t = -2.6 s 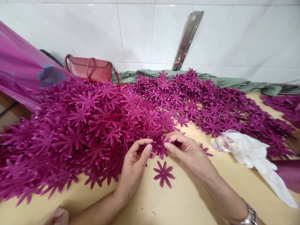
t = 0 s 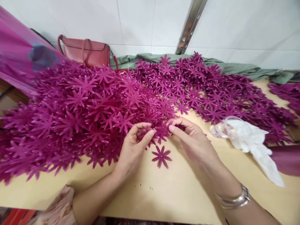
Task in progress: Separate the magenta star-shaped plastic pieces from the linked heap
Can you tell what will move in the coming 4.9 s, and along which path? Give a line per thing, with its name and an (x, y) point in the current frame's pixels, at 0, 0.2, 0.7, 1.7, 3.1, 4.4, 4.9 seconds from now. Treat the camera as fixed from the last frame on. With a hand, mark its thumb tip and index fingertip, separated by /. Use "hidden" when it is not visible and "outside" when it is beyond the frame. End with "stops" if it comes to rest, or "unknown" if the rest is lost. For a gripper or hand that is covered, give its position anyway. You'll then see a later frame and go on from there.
stack of magenta star pieces: (161, 131) (163, 131) (162, 138) (173, 116) (168, 115) (159, 136) (161, 135)
left hand: (154, 130)/(151, 125) (154, 132)/(149, 114) (160, 136)/(159, 137) (101, 109)/(93, 85) (157, 136)/(155, 130) (159, 134)/(155, 135) (158, 133)/(156, 135)
right hand: (168, 126)/(169, 127) (170, 126)/(171, 128) (163, 129)/(167, 140) (173, 100)/(169, 99) (162, 101)/(160, 100) (160, 130)/(163, 135) (158, 132)/(161, 132)

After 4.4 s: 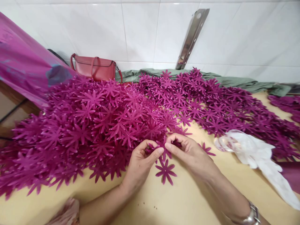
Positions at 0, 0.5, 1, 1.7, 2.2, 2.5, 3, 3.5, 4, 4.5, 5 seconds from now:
stack of magenta star pieces: (163, 150) (165, 149) (175, 132) (169, 141) (172, 121) (151, 104) (161, 151) (169, 143) (176, 135) (137, 105) (156, 146)
magenta star piece: hidden hidden hidden (156, 143) (167, 170) (169, 172) stops
left hand: (163, 147)/(159, 148) (162, 147)/(160, 149) (154, 142)/(151, 133) (160, 145)/(158, 146) (175, 163)/(175, 156) (155, 147)/(162, 141) (165, 152)/(157, 141) (157, 144)/(157, 147) (157, 143)/(152, 137) (161, 147)/(154, 142) (154, 143)/(151, 142)
right hand: (163, 143)/(167, 149) (162, 146)/(164, 146) (175, 131)/(176, 129) (176, 134)/(171, 134) (173, 110)/(169, 107) (152, 91)/(142, 82) (166, 146)/(166, 134) (172, 136)/(176, 140) (176, 134)/(178, 136) (143, 102)/(142, 98) (159, 141)/(156, 137)

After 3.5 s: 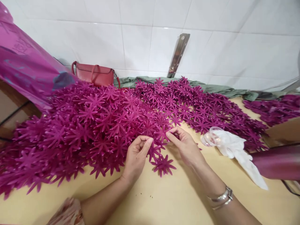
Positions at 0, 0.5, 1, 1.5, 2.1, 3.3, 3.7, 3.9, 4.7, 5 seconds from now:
stack of magenta star pieces: (162, 137) (168, 132) (135, 105) (151, 139) (170, 122) (159, 143) (161, 140) (157, 142) (155, 138) (154, 138)
left hand: (152, 138)/(152, 142) (152, 138)/(148, 134) (155, 141)/(149, 138) (149, 136)/(147, 136) (128, 116)/(124, 107) (156, 144)/(153, 139) (154, 139)/(151, 140) (152, 143)/(151, 143) (153, 139)/(156, 134) (147, 134)/(155, 136)
right hand: (164, 132)/(168, 135) (167, 131)/(169, 133) (140, 103)/(139, 100) (153, 133)/(151, 132) (168, 118)/(167, 120) (155, 139)/(158, 143) (168, 132)/(170, 138) (178, 123)/(177, 121) (209, 136)/(207, 139) (200, 140)/(199, 133)

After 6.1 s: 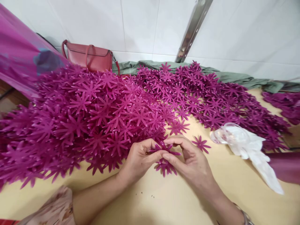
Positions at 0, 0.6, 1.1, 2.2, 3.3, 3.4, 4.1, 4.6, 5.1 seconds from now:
stack of magenta star pieces: (162, 149) (164, 150) (169, 143) (176, 109) (157, 129) (151, 132) (170, 99) (150, 118) (151, 119)
left hand: (166, 150)/(162, 153) (166, 148)/(161, 156) (165, 145)/(164, 150) (162, 139)/(159, 136) (157, 129)/(155, 129) (151, 125)/(150, 127) (136, 111)/(135, 114) (144, 117)/(143, 119) (148, 119)/(147, 120)
right hand: (163, 152)/(165, 143) (166, 150)/(166, 147) (175, 140)/(173, 142) (175, 109)/(181, 102) (155, 121)/(161, 123) (153, 124)/(156, 125) (172, 94)/(168, 93) (149, 123)/(151, 114) (151, 117)/(158, 124)

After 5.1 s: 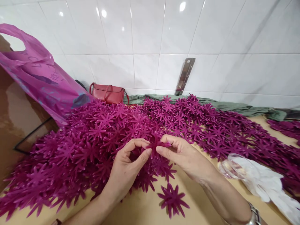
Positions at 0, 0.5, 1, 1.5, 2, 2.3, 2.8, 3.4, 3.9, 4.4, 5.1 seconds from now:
stack of magenta star pieces: (154, 149) (156, 143) (159, 161) (162, 177) (163, 171) (173, 158) (174, 160) (171, 161) (171, 168) (159, 161) (177, 147)
left hand: (151, 148)/(151, 149) (146, 141)/(145, 144) unknown
right hand: (154, 148)/(160, 153) (158, 146)/(167, 154) (172, 135)/(170, 126) (168, 169)/(167, 169) (168, 162)/(172, 165) (171, 157)/(172, 154) (170, 158)/(171, 161) (168, 159)/(165, 157) (166, 165)/(167, 165) (170, 161)/(162, 151) (187, 143)/(177, 145)

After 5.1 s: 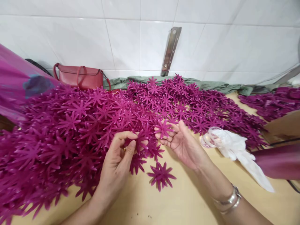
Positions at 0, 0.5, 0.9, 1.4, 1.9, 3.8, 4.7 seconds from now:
stack of magenta star pieces: (164, 129) (156, 144) (162, 135) (161, 125) (147, 144) (166, 131) (167, 135)
magenta star piece: hidden hidden (129, 131) (100, 114) hidden hidden hidden
left hand: (136, 143)/(135, 138) (152, 148)/(151, 139) (126, 132)/(125, 131) (108, 121)/(103, 101) (148, 154)/(151, 131) unknown
right hand: (173, 123)/(164, 126) (155, 145)/(159, 146) (163, 135)/(163, 136) (165, 130)/(164, 120) (158, 139)/(153, 133) (169, 129)/(166, 126) (168, 130)/(166, 135)

